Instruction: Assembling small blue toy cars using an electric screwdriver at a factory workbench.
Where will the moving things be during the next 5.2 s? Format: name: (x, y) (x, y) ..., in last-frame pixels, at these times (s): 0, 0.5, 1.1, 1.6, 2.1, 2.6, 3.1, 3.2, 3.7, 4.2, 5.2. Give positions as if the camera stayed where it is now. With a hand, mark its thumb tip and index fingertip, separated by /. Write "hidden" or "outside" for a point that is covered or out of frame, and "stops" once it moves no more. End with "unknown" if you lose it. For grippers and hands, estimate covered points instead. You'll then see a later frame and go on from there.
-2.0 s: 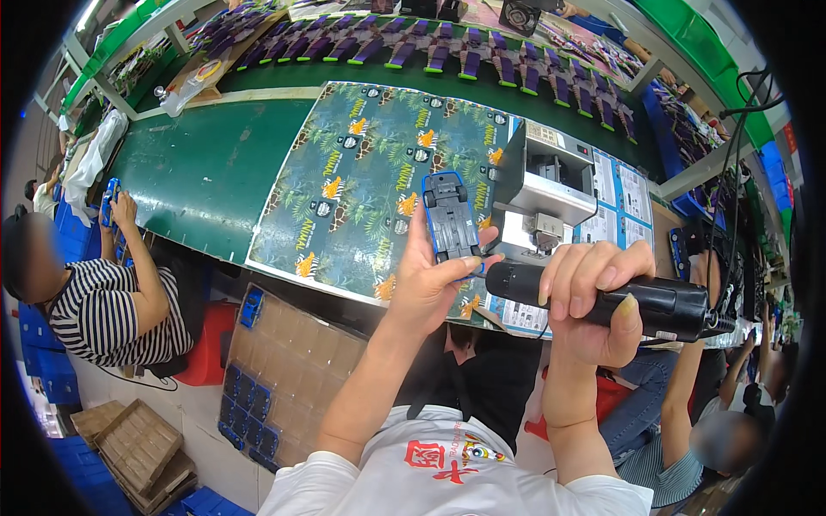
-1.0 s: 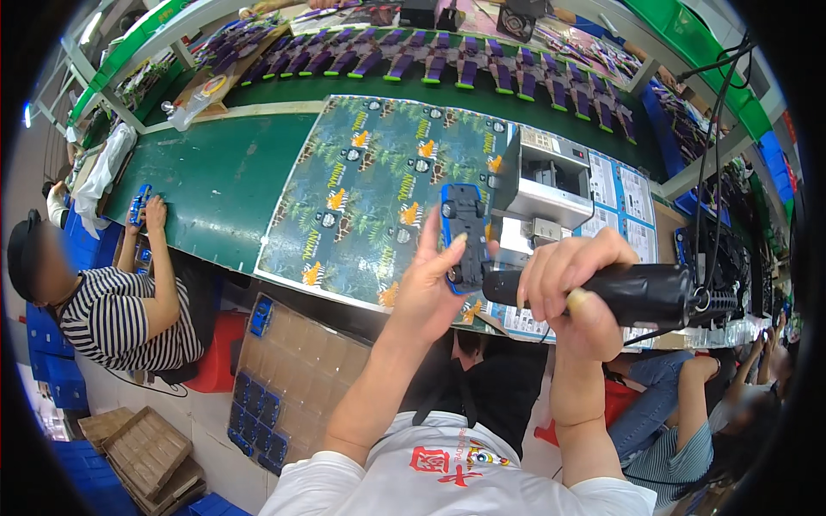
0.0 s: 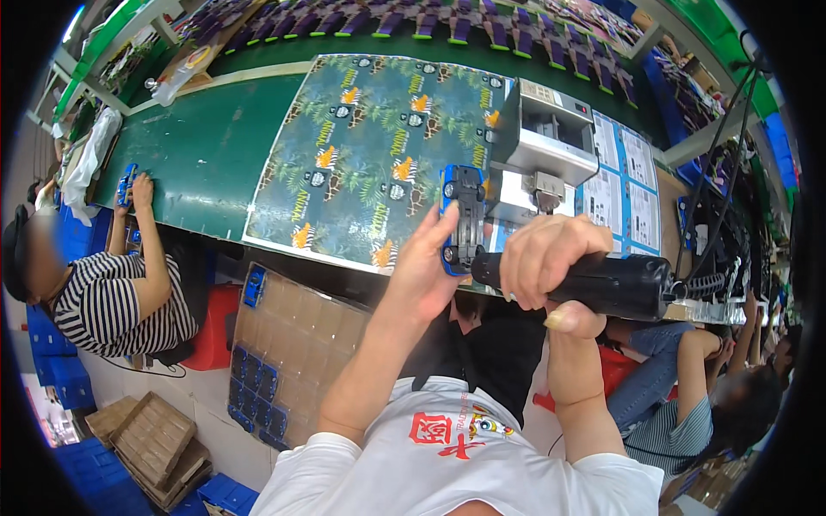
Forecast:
black electric screwdriver: (577, 280) (599, 294) (612, 241) (611, 267) (615, 274) (647, 277) (641, 253) (648, 253) (658, 210) (656, 214) (632, 204)
blue toy car: (462, 219) (450, 236) (461, 257) (471, 271) (472, 282) (440, 220) (290, 172) (233, 170) hidden hidden hidden
blue toy car: (266, 382) (266, 382) (266, 382) (266, 382) (266, 382) (266, 382) (266, 382) (266, 382) (266, 382) (273, 377) (406, 247)
left hand: (450, 209)/(468, 200) (447, 226)/(460, 217) (467, 252)/(464, 222) (483, 266)/(476, 229) (490, 277)/(487, 243) (461, 236)/(445, 191) (294, 197)/(281, 147) (250, 214)/(219, 181) (270, 428)/(264, 426) (280, 389)/(266, 377) (412, 228)/(421, 224)
right hand: (547, 319)/(559, 281) (594, 351)/(578, 293) (587, 260)/(598, 223) (572, 313)/(584, 261) (585, 322)/(590, 273) (664, 304)/(652, 261) (651, 234)/(648, 235) (656, 233)/(654, 234) (682, 194)/(675, 170) (679, 193)/(672, 169) (595, 177)/(606, 183)

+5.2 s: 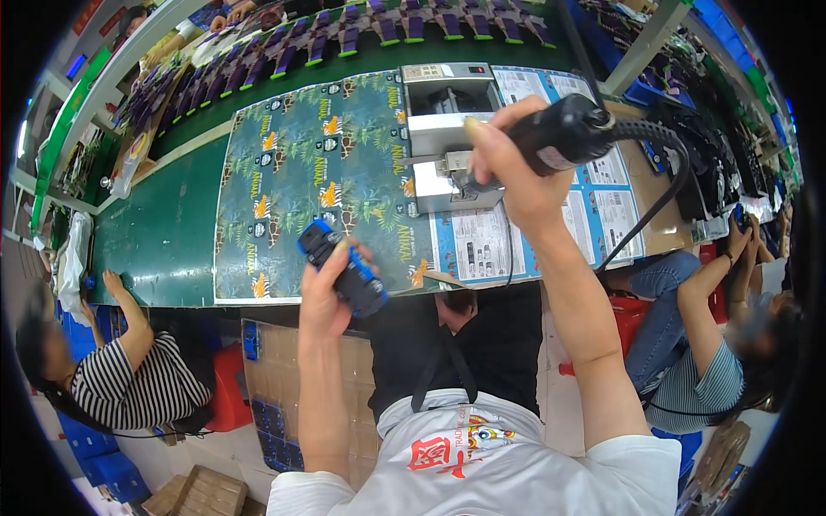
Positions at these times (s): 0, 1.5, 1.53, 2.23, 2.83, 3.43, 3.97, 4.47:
black electric screwdriver: (536, 144) (472, 222) (473, 223) (551, 150) (472, 227) (446, 239) (453, 242) (527, 232)
blue toy car: (342, 268) (400, 272) (400, 272) (375, 247) (378, 241) (378, 242) (378, 246) (376, 252)
left hand: (340, 249)/(352, 242) (416, 258)/(411, 238) (417, 259)/(411, 238) (388, 250)/(371, 216) (391, 243)/(376, 213) (387, 237)/(386, 222) (371, 231)/(387, 219) (333, 229)/(380, 208)
right hand: (477, 132)/(495, 134) (419, 228)/(439, 212) (421, 228)/(441, 212) (492, 136)/(508, 134) (469, 225)/(453, 213) (403, 262)/(420, 243) (396, 282)/(412, 254) (552, 245)/(516, 220)

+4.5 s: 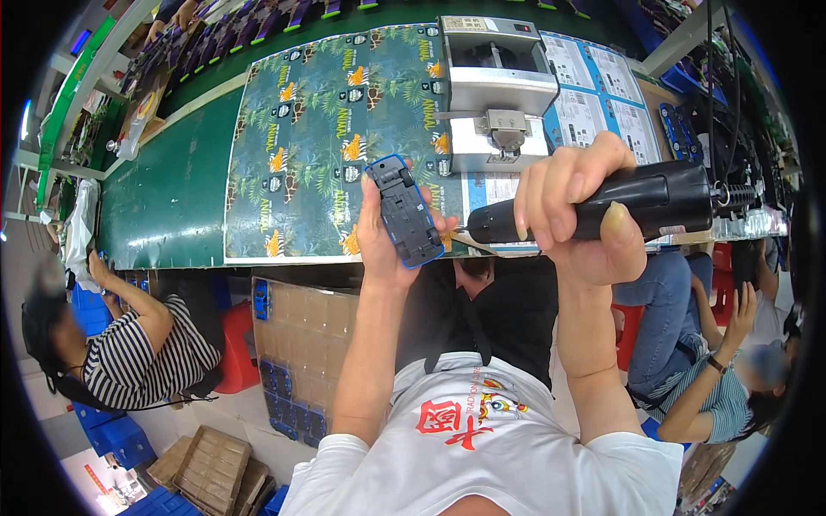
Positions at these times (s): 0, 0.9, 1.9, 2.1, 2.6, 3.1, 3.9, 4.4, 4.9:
black electric screwdriver: (594, 206) (551, 239) (551, 255) (593, 230) (622, 198) (622, 171) (627, 149) (569, 81) (546, 171)
blue toy car: (404, 212) (413, 207) (422, 192) (367, 157) hidden hidden hidden hidden hidden
blue toy car: (281, 381) (281, 381) (281, 381) (283, 380) (286, 378) (288, 377) (274, 349) (379, 210) (427, 230)
left hand: (358, 184)/(411, 165) (418, 198)/(417, 167) (392, 159)/(428, 166) (386, 193)/(361, 138) (245, 322)/(234, 320) (296, 390)/(279, 380) (276, 358)/(273, 328) (361, 189)/(387, 183) (433, 208)/(432, 193)
right hand: (621, 224)/(581, 191) (551, 262)/(530, 225) (553, 328)/(530, 266) (605, 254)/(593, 212) (646, 164)/(633, 170) (636, 129)/(638, 141) (644, 117)/(633, 116) (495, 67)/(517, 82) (545, 143)/(526, 141)

